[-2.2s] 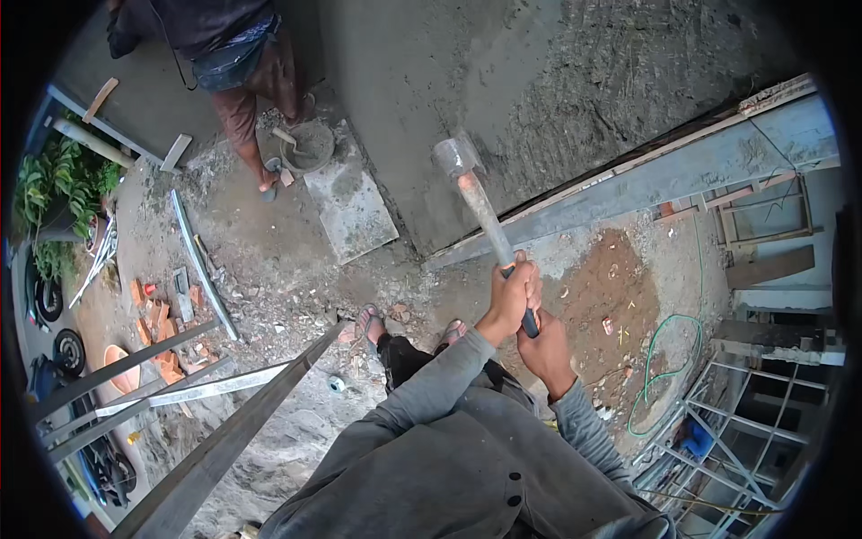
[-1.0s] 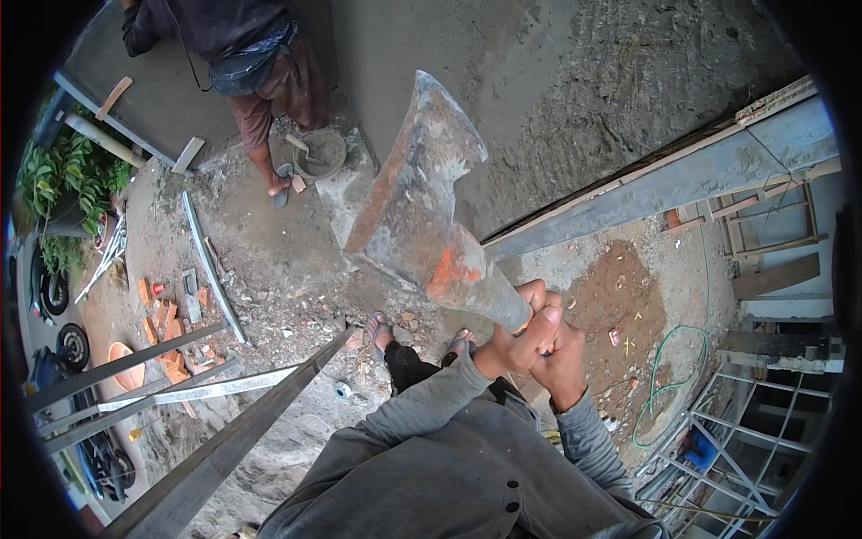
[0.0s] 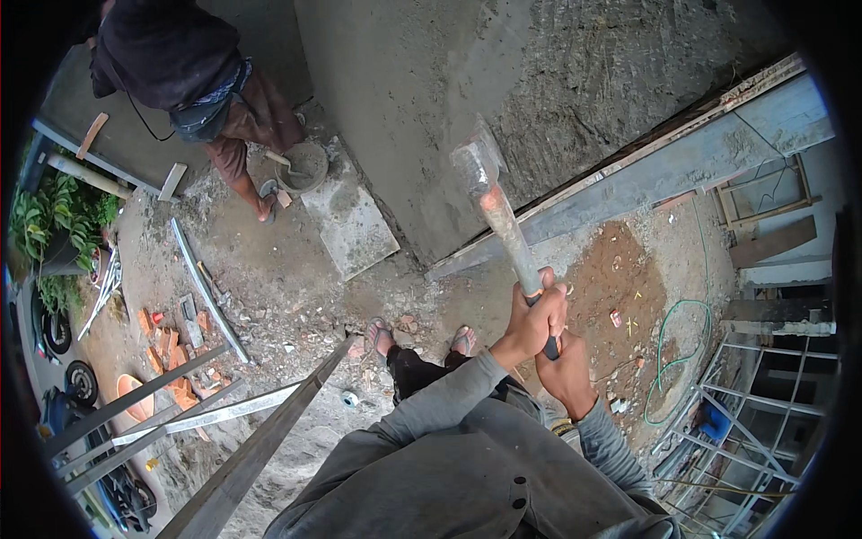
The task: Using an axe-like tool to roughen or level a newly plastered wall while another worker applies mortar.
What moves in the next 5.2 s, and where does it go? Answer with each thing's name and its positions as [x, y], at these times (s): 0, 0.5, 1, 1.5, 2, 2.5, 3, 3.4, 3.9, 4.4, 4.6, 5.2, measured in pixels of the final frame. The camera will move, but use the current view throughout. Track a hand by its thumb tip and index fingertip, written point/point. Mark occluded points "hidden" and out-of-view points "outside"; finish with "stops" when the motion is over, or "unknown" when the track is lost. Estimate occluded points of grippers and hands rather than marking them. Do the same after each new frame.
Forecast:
hatchet with orange and black handle: [508, 232] [488, 232] [490, 252] [510, 267] [517, 312] [485, 334] [494, 300] [513, 333] [565, 277] [568, 217] [618, 233] [670, 319]
left hand: [563, 288]/[545, 302] [544, 275]/[533, 288] [547, 291]/[534, 303] [578, 301]/[563, 315] [607, 334]/[588, 348] [584, 344]/[564, 355] [570, 311]/[547, 326] [576, 336]/[554, 350] [581, 324]/[565, 338] [579, 279]/[566, 292] [611, 305]/[591, 316] [640, 337]/[627, 340]
right hand: [537, 347]/[542, 341] [536, 350]/[544, 343] [541, 356]/[548, 349] [565, 362]/[570, 353] [574, 362]/[580, 355] [552, 361]/[560, 354] [525, 344]/[534, 336] [531, 358]/[543, 350] [552, 336]/[555, 333] [534, 328]/[534, 326] [539, 338]/[542, 329] [554, 327]/[574, 302]

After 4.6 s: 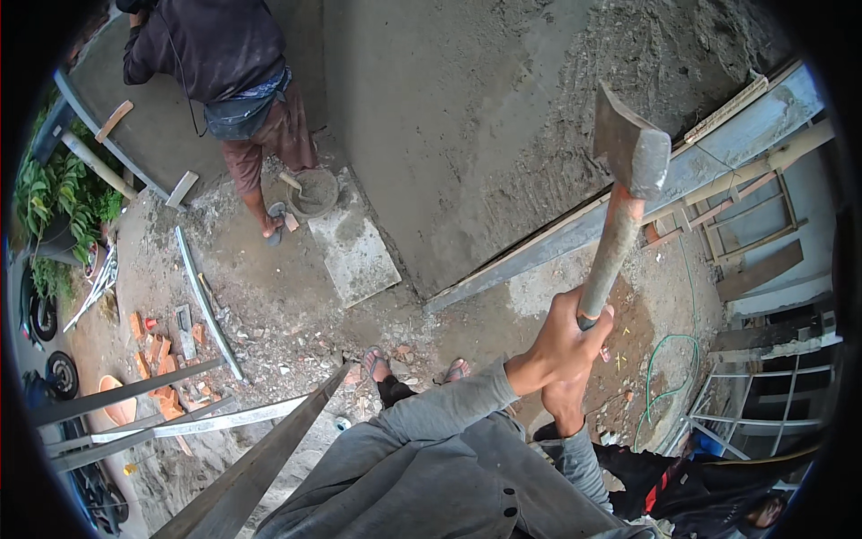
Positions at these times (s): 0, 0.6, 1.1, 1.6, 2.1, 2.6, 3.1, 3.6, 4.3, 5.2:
hatchet with orange and black handle: [613, 251] [664, 319] [693, 301] [661, 281] [625, 244] [648, 274] [487, 305] [470, 313] [478, 216] [484, 216]
left hand: [611, 310]/[594, 321] [640, 329]/[628, 335] [660, 319]/[640, 325] [630, 299]/[626, 304] [613, 296]/[606, 296] [626, 307]/[615, 310] [587, 313]/[564, 320] [575, 313]/[556, 322] [539, 260]/[525, 268] [530, 268]/[517, 277]
right hand: [543, 352]/[546, 344] [557, 340]/[574, 317] [571, 344]/[584, 318] [574, 330]/[581, 318] [564, 328]/[569, 319] [551, 323]/[557, 320] [558, 339]/[567, 332] [545, 336]/[552, 327] [513, 344]/[516, 335] [505, 343]/[511, 338]

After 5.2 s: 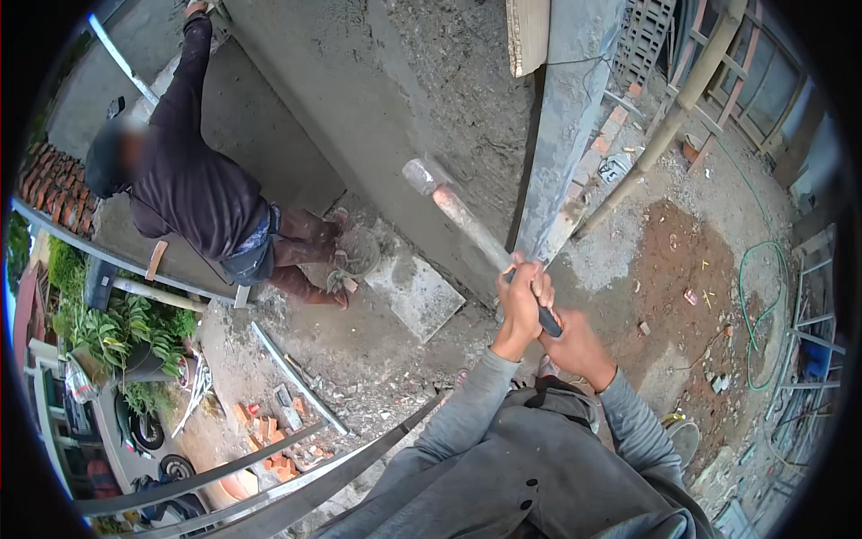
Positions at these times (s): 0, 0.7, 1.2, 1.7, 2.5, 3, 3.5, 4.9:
hatchet with orange and black handle: [477, 232] [445, 273] [430, 338] [438, 368] [474, 374] [508, 264] [605, 224] [629, 250]
left hand: [535, 263]/[525, 277] [468, 259]/[463, 275] [441, 338]/[438, 340] [454, 361]/[450, 369] [489, 364]/[489, 374] [530, 317]/[528, 329] [597, 279]/[594, 273] [613, 261]/[601, 279]
right hand: [540, 341]/[548, 334] [547, 347]/[550, 349] [517, 474]/[510, 477] [574, 420]/[574, 421] [572, 440]/[571, 437] [509, 387]/[519, 358] [541, 311]/[560, 281] [563, 292]/[572, 286]

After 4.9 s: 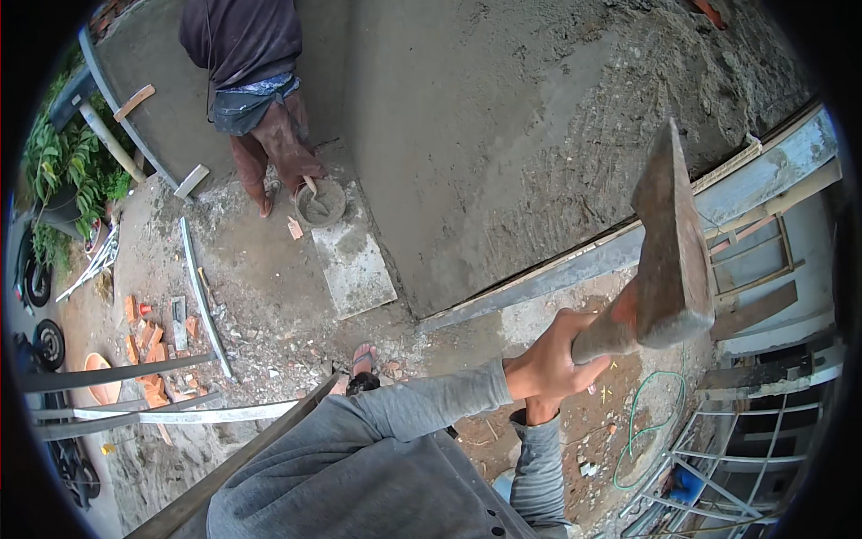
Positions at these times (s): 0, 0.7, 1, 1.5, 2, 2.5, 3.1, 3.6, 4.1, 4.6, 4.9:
hatchet with orange and black handle: [610, 330] [606, 239] [600, 240] [577, 238] [581, 238] [517, 248] [582, 266] [581, 257] [582, 247] [650, 253] [592, 189]
left hand: [609, 335]/[592, 344] [609, 298]/[596, 313] [608, 288]/[593, 301] [592, 292]/[582, 305] [584, 289]/[572, 305] [542, 287]/[536, 301] [585, 313]/[574, 322] [585, 306]/[574, 314] [576, 289]/[565, 299] [632, 296]/[619, 294] [594, 244]/[581, 253]
right hand: [532, 338]/[538, 336] [541, 334]/[549, 329] [542, 324]/[546, 322] [535, 334]/[539, 331] [526, 335]/[534, 328] [511, 347]/[516, 345] [525, 351]/[532, 347] [522, 336]/[532, 327] [515, 318]/[521, 312] [530, 300]/[531, 292] [526, 287]/[530, 279]

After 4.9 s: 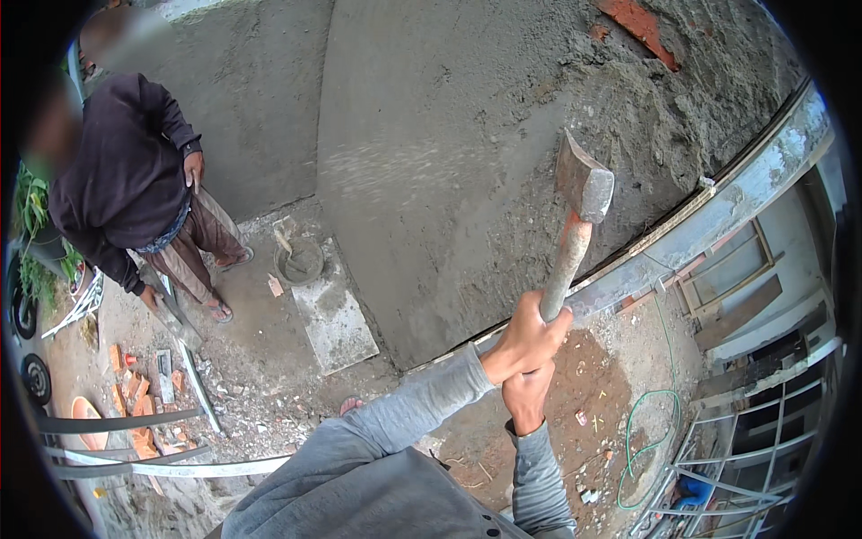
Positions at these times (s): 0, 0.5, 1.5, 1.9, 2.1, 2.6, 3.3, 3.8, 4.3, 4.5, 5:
hatchet with orange and black handle: [570, 257] [579, 256] [601, 232] [577, 222] [634, 263] [633, 287] [560, 217] [551, 237] [521, 247] [548, 290] [602, 346]
left hand: [572, 316]/[559, 326] [570, 324]/[556, 331] [592, 307]/[578, 321] [575, 284]/[559, 298] [606, 310]/[595, 313] [605, 324]/[595, 320] [566, 274]/[552, 288] [556, 303]/[543, 316] [537, 296]/[528, 312] [559, 334]/[550, 342] [588, 372]/[586, 367]
right hand: [507, 355]/[511, 345] [507, 361]/[505, 358] [516, 348]/[517, 345] [507, 324]/[508, 321] [519, 327]/[524, 322] [515, 319]/[514, 315] [503, 319]/[503, 319] [493, 336]/[494, 335] [490, 348]/[493, 344] [490, 353]/[498, 346] [509, 364]/[514, 358]

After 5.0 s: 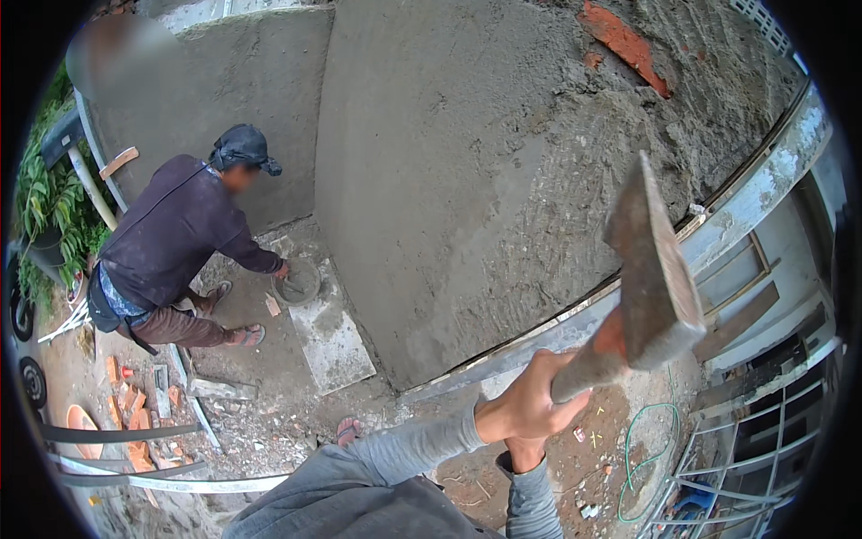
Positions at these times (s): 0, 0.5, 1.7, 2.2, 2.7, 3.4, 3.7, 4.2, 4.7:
hatchet with orange and black handle: [594, 364] [640, 410] [559, 290] [586, 293] [574, 287] [602, 411] [574, 326] [580, 333] [576, 356]
left hand: [580, 390]/[578, 385] [597, 414]/[593, 407] [554, 361]/[542, 367] [568, 349]/[557, 359] [567, 347]/[551, 357] [575, 400]/[560, 396] [561, 380]/[546, 381] [560, 384]/[549, 383] [562, 388]/[549, 389]
right hand: [503, 384]/[508, 377] [533, 384]/[539, 372] [498, 398]/[498, 395] [497, 387]/[500, 384] [491, 389]/[506, 369] [482, 377]/[498, 358] [481, 387]/[490, 375] [472, 386]/[475, 381] [479, 390]/[489, 377]

